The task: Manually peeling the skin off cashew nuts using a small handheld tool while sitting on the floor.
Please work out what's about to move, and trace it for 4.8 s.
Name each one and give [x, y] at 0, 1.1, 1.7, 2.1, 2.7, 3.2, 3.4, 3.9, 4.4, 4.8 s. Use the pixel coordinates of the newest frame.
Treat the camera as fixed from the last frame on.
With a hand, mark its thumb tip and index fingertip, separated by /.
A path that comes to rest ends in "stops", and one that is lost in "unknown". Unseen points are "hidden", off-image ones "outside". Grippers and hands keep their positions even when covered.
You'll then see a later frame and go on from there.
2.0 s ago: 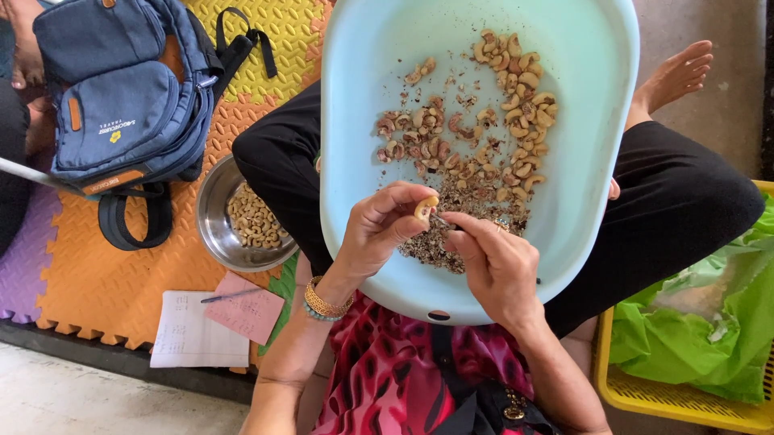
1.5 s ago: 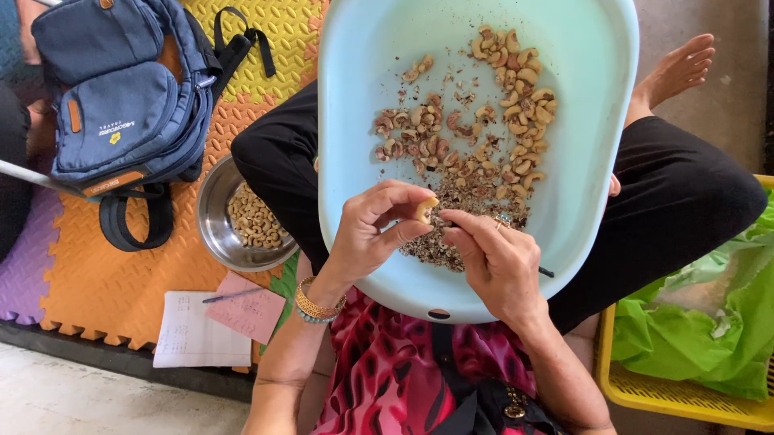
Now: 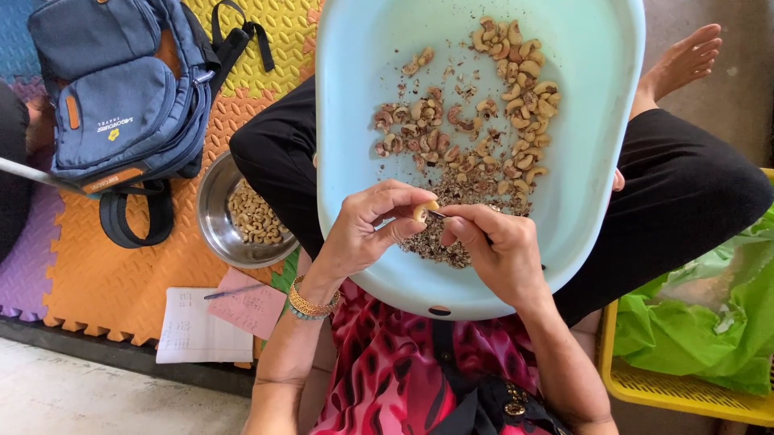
small black-handled peeling knife: [457, 224] [466, 233] [466, 233] [468, 237] [471, 239] [469, 238] [468, 237] [483, 237] [494, 238] [496, 236]
cashew nut: [423, 210] [422, 207] [419, 207] [413, 201] [415, 200] [414, 198] [414, 196] stops
left hand: [426, 225]/[432, 198] [424, 225]/[426, 194] [412, 209]/[412, 197] [408, 208]/[402, 200] [408, 208]/[402, 204] [408, 206]/[404, 202] [408, 206]/[403, 202] [409, 205]/[403, 201] [411, 205]/[408, 200] [412, 203]/[414, 195]
right hand: [455, 216]/[441, 216] [450, 223]/[440, 214] [445, 220]/[435, 210] [441, 221]/[434, 211] [440, 222]/[435, 211] [437, 219]/[432, 209] [440, 217]/[433, 209] [445, 219]/[441, 207] [449, 220]/[442, 209] [452, 219]/[447, 208]

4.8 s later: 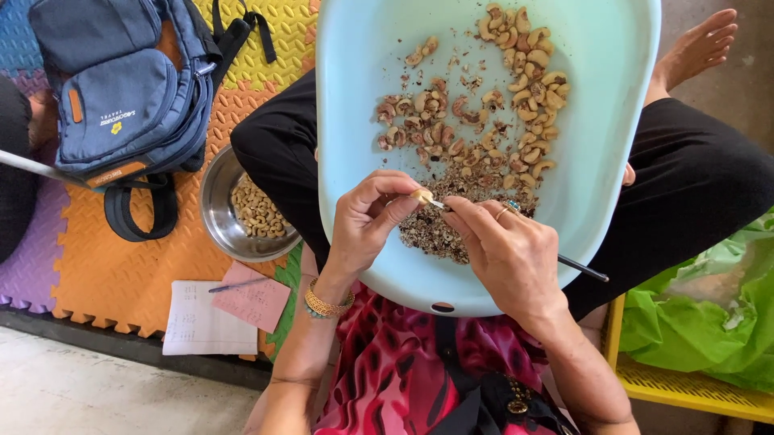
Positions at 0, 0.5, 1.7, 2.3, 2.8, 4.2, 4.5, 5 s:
small black-handled peeling knife: [501, 233] [503, 235] [469, 214] [470, 188] [478, 185] [471, 227] [473, 223] [468, 202]
cashew nut: [422, 195] [420, 198] [430, 214] [438, 216] [427, 199] [412, 197] [416, 208] [411, 204]
left hand: [414, 198]/[416, 190] [410, 197]/[416, 186] [420, 209]/[422, 199] [433, 225]/[441, 209] [411, 203]/[418, 199] [416, 209]/[401, 193] [418, 218]/[402, 201] [415, 212]/[401, 207]
right hand: [455, 215]/[450, 204] [459, 222]/[455, 212] [435, 208]/[429, 197] [446, 202]/[453, 208] [461, 190]/[447, 186] [443, 216]/[434, 200] [449, 208]/[436, 194] [465, 200]/[454, 188]

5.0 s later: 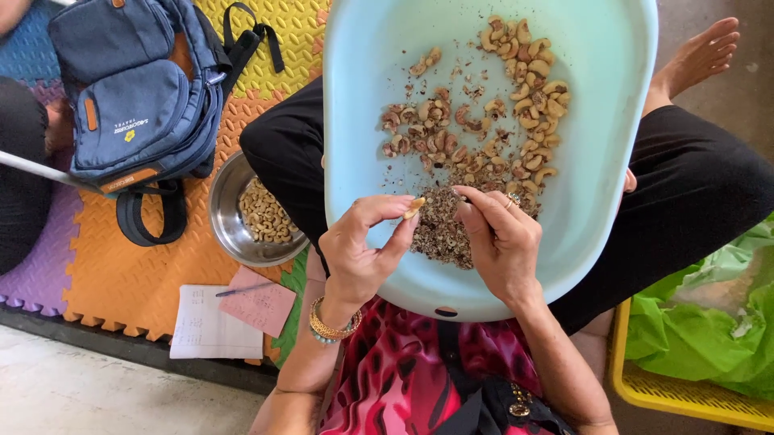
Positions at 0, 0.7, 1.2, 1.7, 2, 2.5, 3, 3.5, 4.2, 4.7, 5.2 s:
light blue plastic basin: [486, 137] [486, 137] [486, 137] [486, 137] [490, 118] [475, 149] [471, 157] stops
small black-handled peeling knife: [469, 205] [468, 201] [538, 242] [602, 280] [607, 270] [630, 288] [638, 287] [456, 247] [481, 261] stops
cashew nut: hidden hidden hidden hidden [356, 113] [315, 193] [318, 196] [388, 216] [413, 231] [413, 241] [419, 244]
left hand: [418, 215]/[404, 210] [223, 168]/[193, 150] [536, 73]/[536, 63] [540, 60]/[536, 61] [358, 122]/[348, 109] [313, 197]/[310, 185] [317, 202]/[313, 190] [389, 236]/[389, 204] [412, 253]/[419, 219] [413, 267]/[419, 229] [423, 272]/[427, 227]
right hand: [467, 203]/[456, 192] [464, 204]/[454, 189] [531, 205]/[515, 186] [576, 265]/[615, 234] [589, 260]/[611, 227] [611, 270]/[629, 239] [612, 276]/[636, 243] [458, 260]/[440, 223] [449, 259]/[433, 232] [445, 270]/[430, 244] [448, 267]/[434, 241]

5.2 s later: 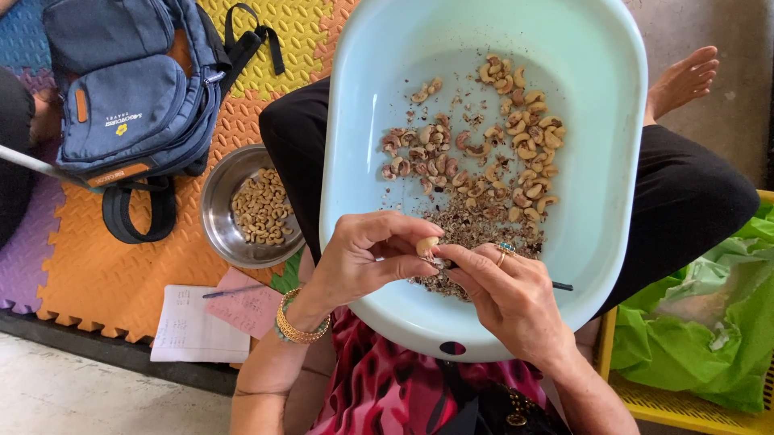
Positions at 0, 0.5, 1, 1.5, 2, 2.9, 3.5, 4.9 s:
small black-handled peeling knife: [489, 271] [489, 271] [499, 269] [504, 266] [509, 261] stops
cashew nut: [427, 247] [433, 247] [432, 242] [437, 240] [441, 239] [445, 239] [439, 237] [432, 230]
left hand: [430, 274]/[436, 231] [438, 274]/[440, 238] [440, 270]/[439, 230] [444, 269]/[446, 230] [448, 268]/[449, 229] [449, 268]/[455, 219] [443, 262]/[449, 216] [439, 252]/[444, 209]
right hand: [452, 271]/[440, 245] [453, 266]/[445, 243] [464, 267]/[458, 243] [466, 262]/[456, 240] [471, 253]/[459, 232] [471, 256]/[463, 234] [467, 257]/[459, 237] [474, 248]/[458, 232]

